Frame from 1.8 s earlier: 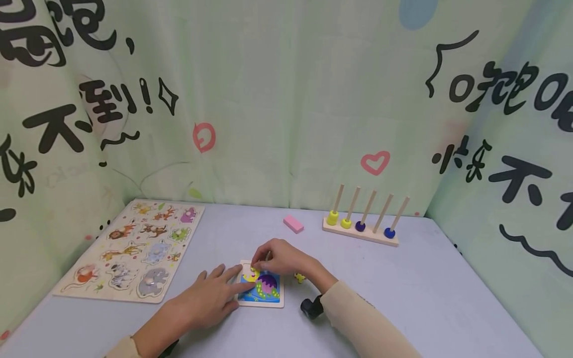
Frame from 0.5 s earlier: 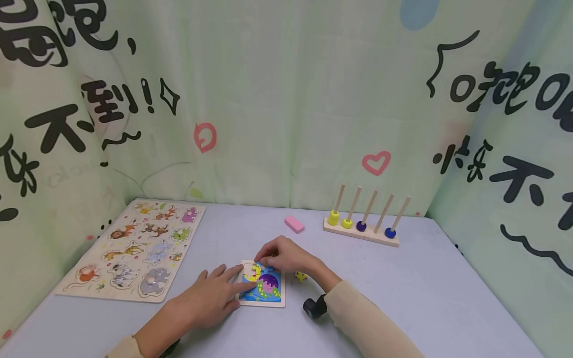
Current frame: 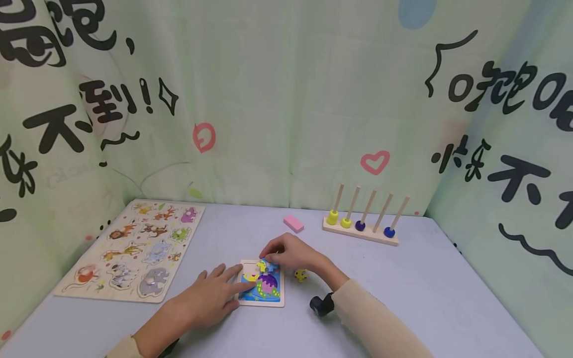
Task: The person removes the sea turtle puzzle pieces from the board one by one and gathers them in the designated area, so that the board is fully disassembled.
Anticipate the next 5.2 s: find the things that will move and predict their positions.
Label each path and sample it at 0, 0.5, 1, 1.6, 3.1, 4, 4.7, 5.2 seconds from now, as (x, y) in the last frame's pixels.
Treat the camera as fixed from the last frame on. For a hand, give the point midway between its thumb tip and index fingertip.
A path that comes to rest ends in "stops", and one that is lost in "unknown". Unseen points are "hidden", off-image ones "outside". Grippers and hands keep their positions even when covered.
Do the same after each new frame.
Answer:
yellow and blue puzzle piece: (267, 266) (301, 268) (318, 275) stops
right hand: (272, 257) (305, 258) (322, 265) (322, 266) (278, 269) (277, 269) (278, 263) (279, 262)

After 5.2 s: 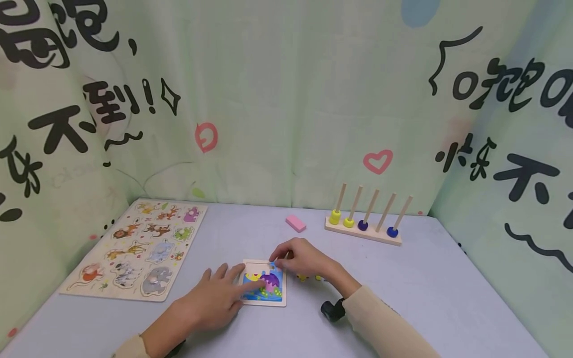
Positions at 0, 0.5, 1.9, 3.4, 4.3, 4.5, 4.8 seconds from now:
blue corner puzzle piece: (276, 266) (276, 267) (276, 268) (339, 276) stops
right hand: (281, 262) (282, 261) (283, 259) (343, 266) (346, 267) (346, 268) (341, 265)

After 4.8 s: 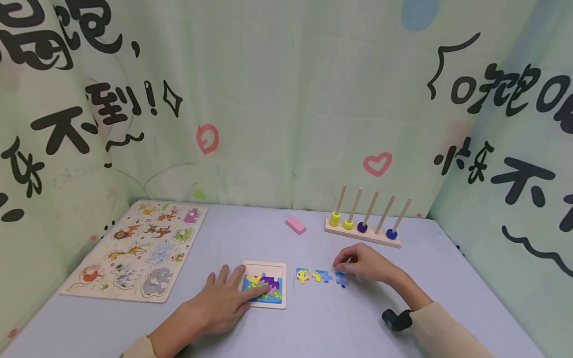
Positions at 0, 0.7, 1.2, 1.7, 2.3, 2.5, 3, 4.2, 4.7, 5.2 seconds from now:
right hand: (341, 266) (288, 263) (264, 268) (257, 273) stops

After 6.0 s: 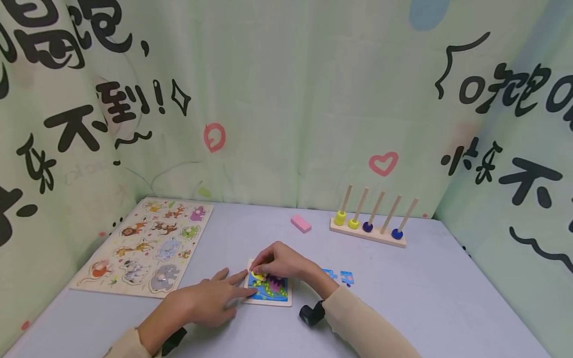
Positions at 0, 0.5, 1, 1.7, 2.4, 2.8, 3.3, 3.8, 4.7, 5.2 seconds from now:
blue and yellow turtle neck puzzle piece: (258, 278) (266, 273) (298, 280) (311, 290) stops
right hand: (262, 268) (272, 264) (300, 269) (313, 280) (313, 279) (312, 274) (296, 270) (277, 270) stops

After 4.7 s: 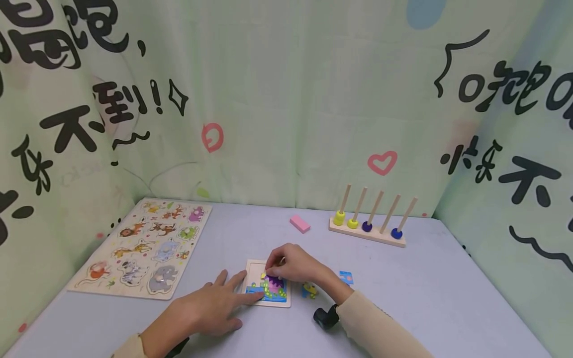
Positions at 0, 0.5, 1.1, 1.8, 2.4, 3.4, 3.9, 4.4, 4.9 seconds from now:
purple, pink and yellow puzzle piece: (270, 281) (270, 282) (270, 282) (270, 282) (270, 282) (292, 283) (325, 290) (327, 293) (328, 294)
right hand: (275, 270) (275, 271) (275, 270) (275, 271) (275, 270) (300, 271) (330, 278) stops

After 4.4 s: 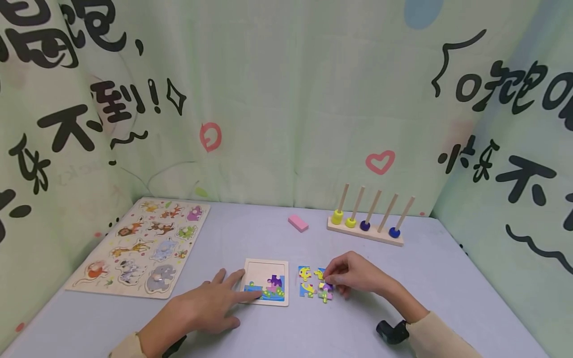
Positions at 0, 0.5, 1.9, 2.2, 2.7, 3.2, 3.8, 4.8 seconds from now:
right hand: (332, 279) (331, 280) (286, 273) stops

